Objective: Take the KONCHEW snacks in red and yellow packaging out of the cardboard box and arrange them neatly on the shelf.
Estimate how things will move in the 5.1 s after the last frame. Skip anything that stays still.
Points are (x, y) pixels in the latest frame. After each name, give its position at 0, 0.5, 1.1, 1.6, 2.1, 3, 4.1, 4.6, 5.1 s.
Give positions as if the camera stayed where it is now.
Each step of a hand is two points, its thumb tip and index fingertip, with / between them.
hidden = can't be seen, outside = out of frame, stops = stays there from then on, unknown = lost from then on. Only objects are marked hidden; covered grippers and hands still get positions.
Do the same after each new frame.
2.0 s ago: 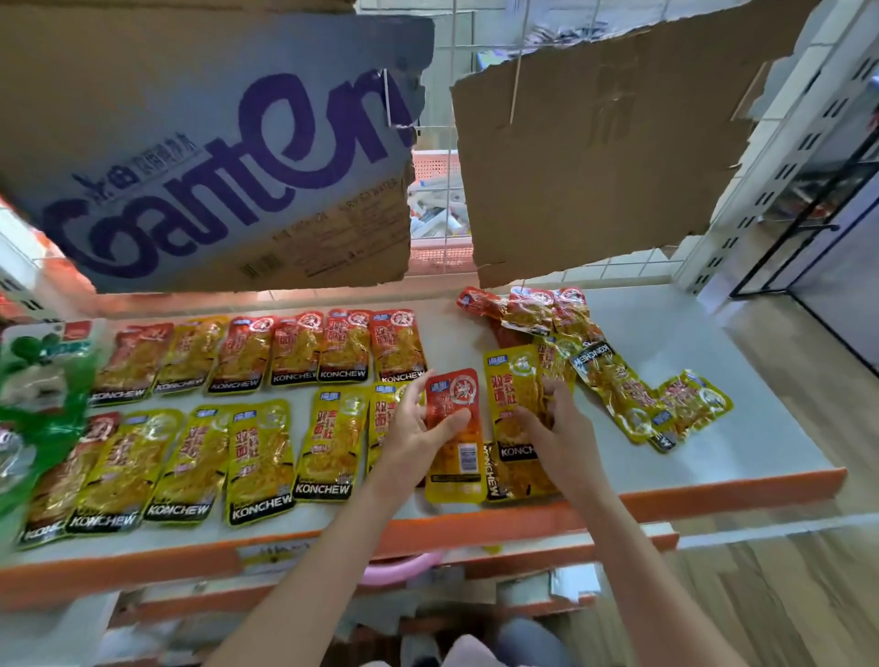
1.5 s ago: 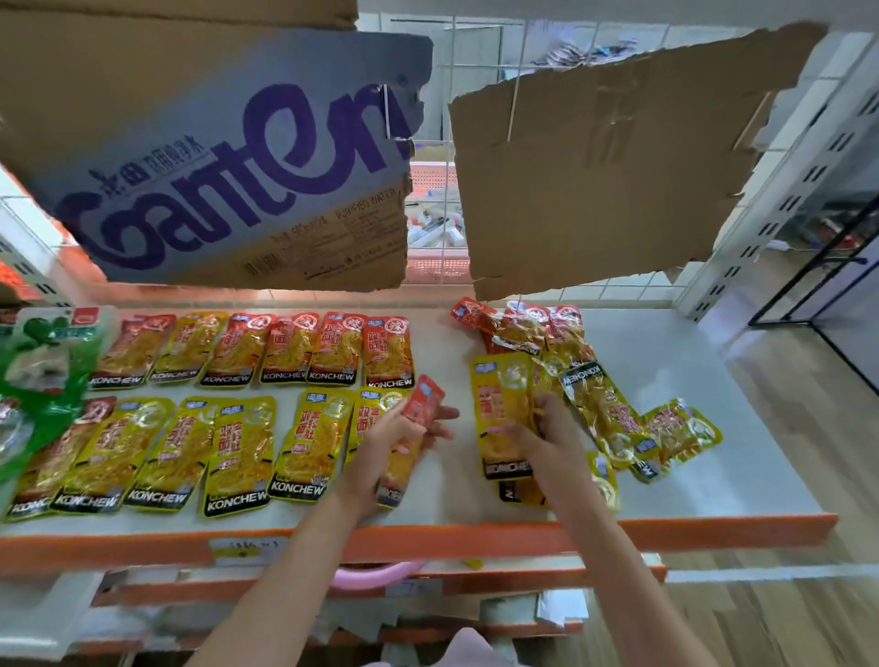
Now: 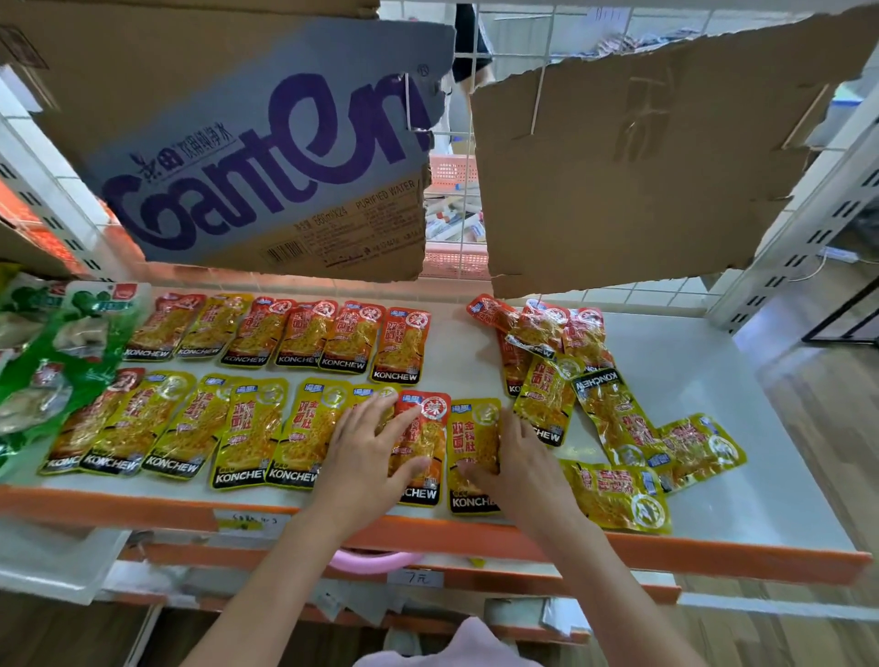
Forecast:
red KONCHEW snack packet: (420, 447) (419, 445) (439, 422) stops
red KONCHEW snack packet: (490, 315) (490, 315) (490, 315) (490, 315) (511, 328) (484, 358) (451, 359) (456, 347) (448, 346)
red KONCHEW snack packet: (536, 329) (536, 329) (536, 329) (536, 329) (561, 324) (575, 378) (537, 361) (497, 345) (502, 342)
left hand: (433, 450)/(418, 396) (432, 449)/(421, 397) (433, 335)/(466, 307) (528, 362)/(545, 352) (532, 335)/(468, 317) (487, 347)/(491, 344) (469, 365)/(450, 328) (466, 344)/(441, 311) (534, 344)/(524, 319)
right hand: (458, 451)/(500, 397) (469, 428)/(503, 405) (526, 373)/(556, 338) (571, 386)/(580, 351) (559, 323)/(601, 330) (564, 402)/(581, 393) (528, 375)/(544, 370) (503, 353)/(525, 344) (594, 364)/(615, 346)

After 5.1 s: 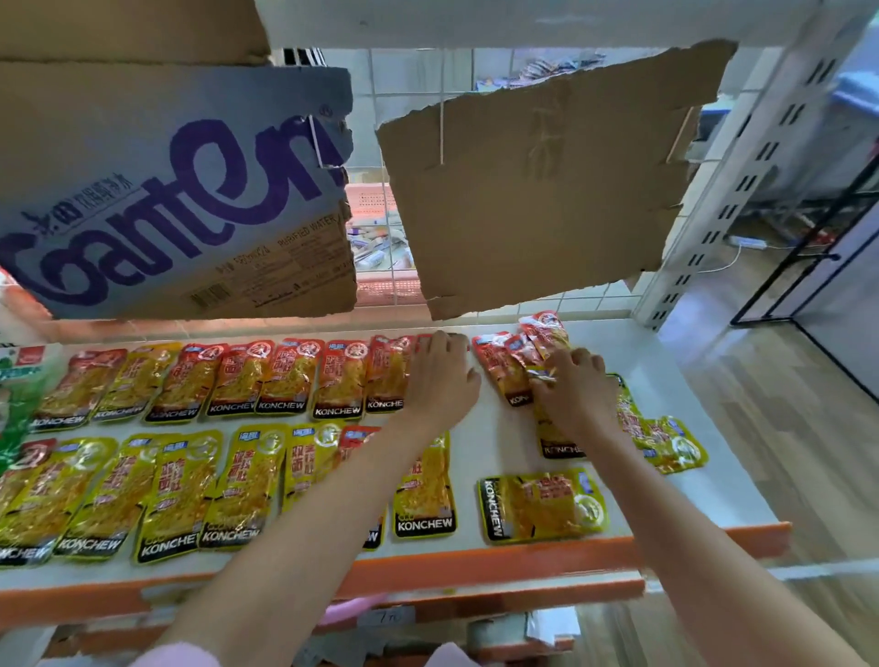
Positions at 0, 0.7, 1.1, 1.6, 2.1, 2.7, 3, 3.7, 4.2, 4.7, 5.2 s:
red KONCHEW snack packet: (503, 367) (538, 358) (506, 353) (487, 428) (480, 410) (489, 361) stops
red KONCHEW snack packet: (545, 334) (557, 330) (559, 323) (548, 426) (563, 419) (530, 358) (536, 346) (540, 356) stops
red KONCHEW snack packet: hidden hidden (556, 356) (556, 356) (556, 356) (569, 354) (574, 354) (665, 404) (636, 412) (547, 457) (542, 461)
yellow KONCHEW snack packet: (556, 433) (556, 433) (556, 433) (556, 433) (556, 433) (556, 433) (556, 433) (657, 418) (589, 439) (496, 457) (482, 468)
left hand: (474, 362)/(463, 339) (509, 367)/(505, 374) (473, 373)/(468, 371) (472, 451)/(463, 430) (485, 433)/(462, 368) (496, 375)/(473, 349) (555, 374)/(538, 372) (618, 423)/(584, 424) (538, 451)/(535, 417) (488, 463)/(474, 427) (493, 471)/(452, 414)
right hand: (534, 375)/(552, 355) (554, 350)/(578, 346) (574, 328)/(575, 313) (538, 445)/(542, 417) (559, 430)/(563, 410) (538, 351)/(554, 346) (566, 362)/(597, 354) (652, 395)/(654, 399) (613, 403)/(615, 400) (526, 473)/(537, 447) (545, 469)/(555, 455)

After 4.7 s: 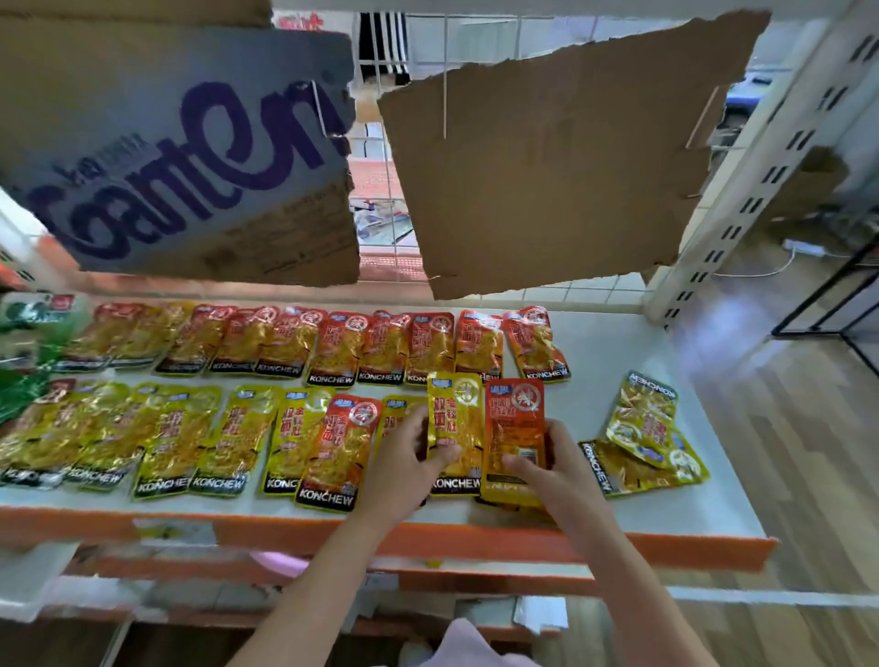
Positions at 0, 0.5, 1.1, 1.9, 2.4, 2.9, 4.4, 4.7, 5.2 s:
red KONCHEW snack packet: (512, 440) (500, 445) (556, 454) (538, 462) (612, 445) stops
yellow KONCHEW snack packet: (455, 433) (453, 443) (466, 435) (454, 445) (469, 420) (474, 454) stops
yellow KONCHEW snack packet: (536, 493) (536, 493) (536, 493) (536, 493) (536, 493) (588, 496) (587, 443) (589, 455) (582, 444)
yellow KONCHEW snack packet: (641, 418) (641, 418) (641, 418) (641, 418) (641, 418) (649, 410) (676, 412) (662, 423) (643, 435)
left hand: (464, 443)/(454, 407) (468, 451)/(436, 392) (463, 452)/(450, 396) (458, 457)/(433, 396) (507, 443)/(500, 413) (589, 509)/(567, 445) (573, 427)/(574, 421) (584, 470)/(575, 421) (566, 448)/(554, 410)
right hand: (500, 456)/(514, 432) (521, 455)/(534, 443) (550, 430)/(545, 427) (514, 460)/(522, 436) (584, 439)/(570, 421) (639, 448)/(666, 405) (663, 411)/(640, 405) (642, 422)/(627, 405) (627, 432)/(626, 448)

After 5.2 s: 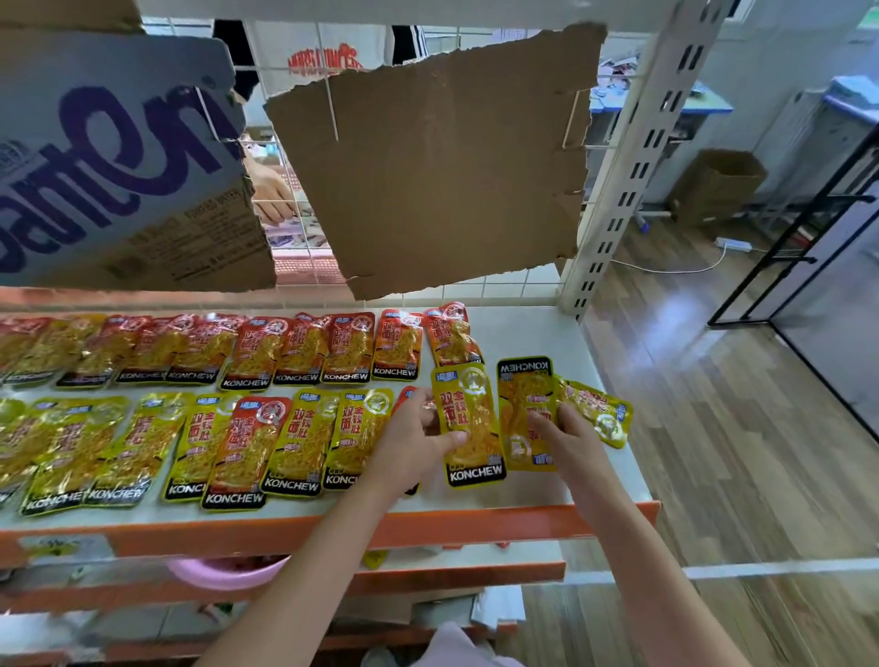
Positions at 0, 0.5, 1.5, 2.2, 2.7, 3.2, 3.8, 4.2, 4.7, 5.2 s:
yellow KONCHEW snack packet: (467, 424) (468, 436) (466, 446) stops
yellow KONCHEW snack packet: (529, 413) (532, 424) (495, 402) (520, 430) (520, 435) (522, 447) stops
yellow KONCHEW snack packet: (591, 410) (591, 410) (591, 410) (591, 410) (587, 396) (589, 385) (524, 397) (523, 374) (503, 344) (501, 345)
left hand: (468, 432)/(457, 397) (470, 435)/(452, 373) (466, 425)/(470, 429) (455, 444)/(457, 401) (457, 449)/(452, 397) (520, 450)/(519, 403) (495, 428)/(491, 401) (489, 409)/(485, 394) (475, 383)/(462, 356) (454, 391)/(453, 362)
right hand: (528, 413)/(527, 428) (538, 423)/(544, 405) (528, 401)/(524, 372) (505, 429)/(503, 392) (549, 408)/(544, 396) (583, 383)/(589, 389) (560, 382)/(545, 372) (518, 397)/(531, 372) (503, 355)/(510, 326) (494, 354)/(497, 329)

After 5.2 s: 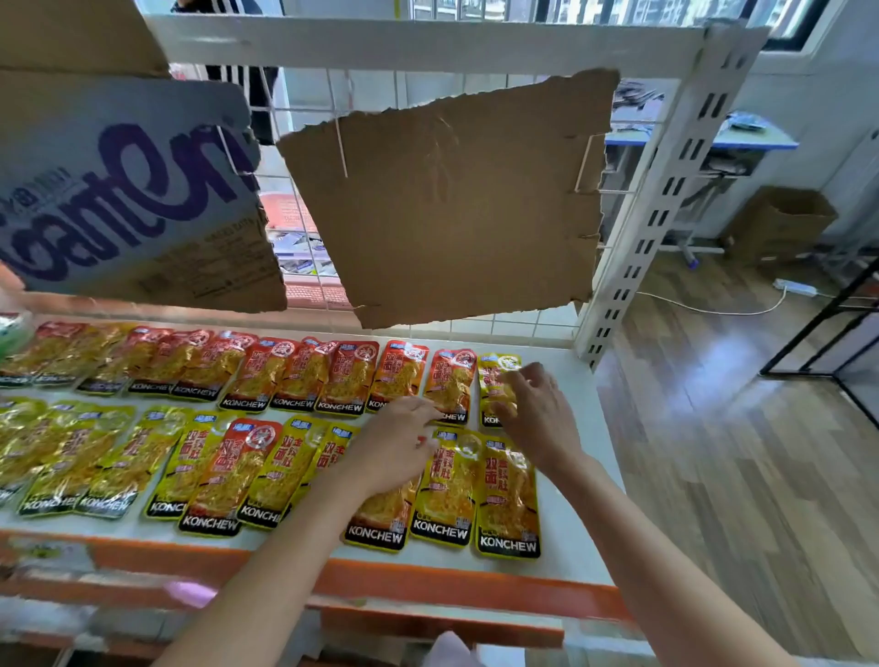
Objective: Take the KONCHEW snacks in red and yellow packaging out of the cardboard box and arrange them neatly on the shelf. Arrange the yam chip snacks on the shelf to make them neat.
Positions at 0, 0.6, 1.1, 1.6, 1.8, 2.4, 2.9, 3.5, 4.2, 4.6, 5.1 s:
left hand: (443, 434)/(448, 402) (407, 497)/(409, 446) (95, 577)/(108, 553) outside outside outside outside outside outside outside outside
right hand: (491, 398)/(498, 371) (441, 496)/(442, 443) (211, 565)/(198, 545) outside outside outside outside outside outside outside outside

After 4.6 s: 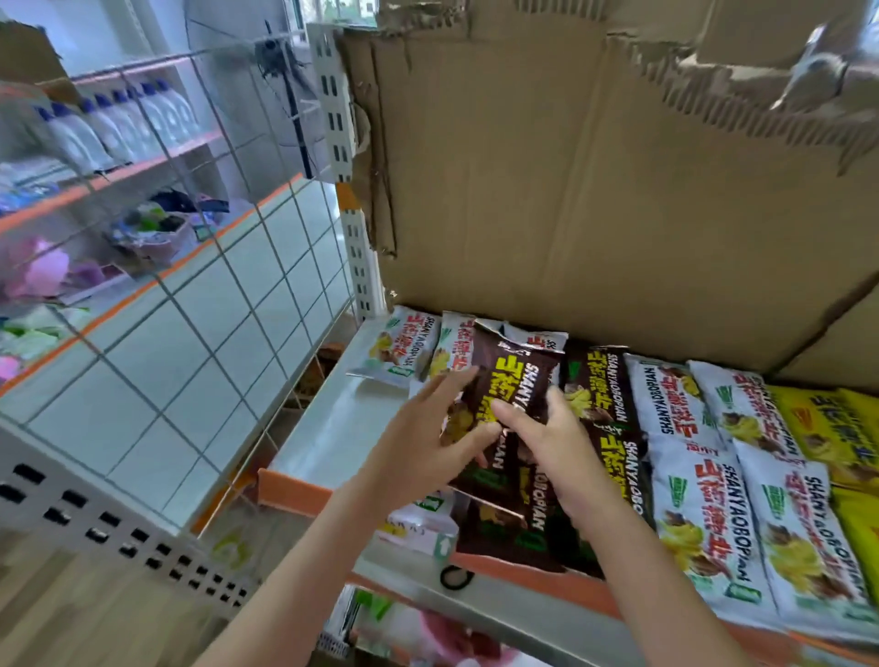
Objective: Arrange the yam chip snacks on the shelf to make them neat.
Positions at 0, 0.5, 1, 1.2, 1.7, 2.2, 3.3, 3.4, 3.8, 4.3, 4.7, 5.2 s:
brown yam chip bag: (504, 417) (512, 447) (507, 445) (546, 444) (588, 467) (610, 479) (586, 463) (606, 465) (711, 521) (720, 527) stops
white yam chip bag: (423, 512) (395, 429) (366, 423) (352, 432) stops
white yam chip bag: (706, 529) (706, 529) (706, 529) (706, 529) (695, 527) (697, 452) (419, 452) (426, 450) stops
white yam chip bag: (806, 539) (806, 539) (806, 539) (806, 539) (806, 539) (806, 539) (806, 539) (806, 539) (806, 539) (801, 534) (734, 478) (642, 478)
brown yam chip bag: (515, 523) (515, 523) (515, 523) (515, 523) (515, 523) (515, 523) (515, 523) (515, 523) (524, 477) (522, 485) (540, 480) (541, 472)
left hand: (503, 424)/(483, 362) (414, 458)/(415, 401) (410, 447)/(382, 374) (472, 413)/(461, 377) (651, 482)/(646, 418) (678, 425)/(665, 444) (516, 444)/(499, 418) (557, 456)/(541, 422) (608, 491)/(572, 444) (651, 498)/(629, 457) (563, 482)/(513, 429) (555, 470)/(521, 403)
right hand: (489, 397)/(511, 382) (506, 424)/(539, 405) (498, 419)/(533, 403) (540, 421)/(562, 412) (675, 486)/(742, 468) (695, 425)/(754, 374) (556, 450)/(580, 392) (584, 456)/(605, 394) (686, 507)/(704, 454) (786, 526)/(825, 473) (726, 454)/(740, 389) (625, 454)/(628, 398)

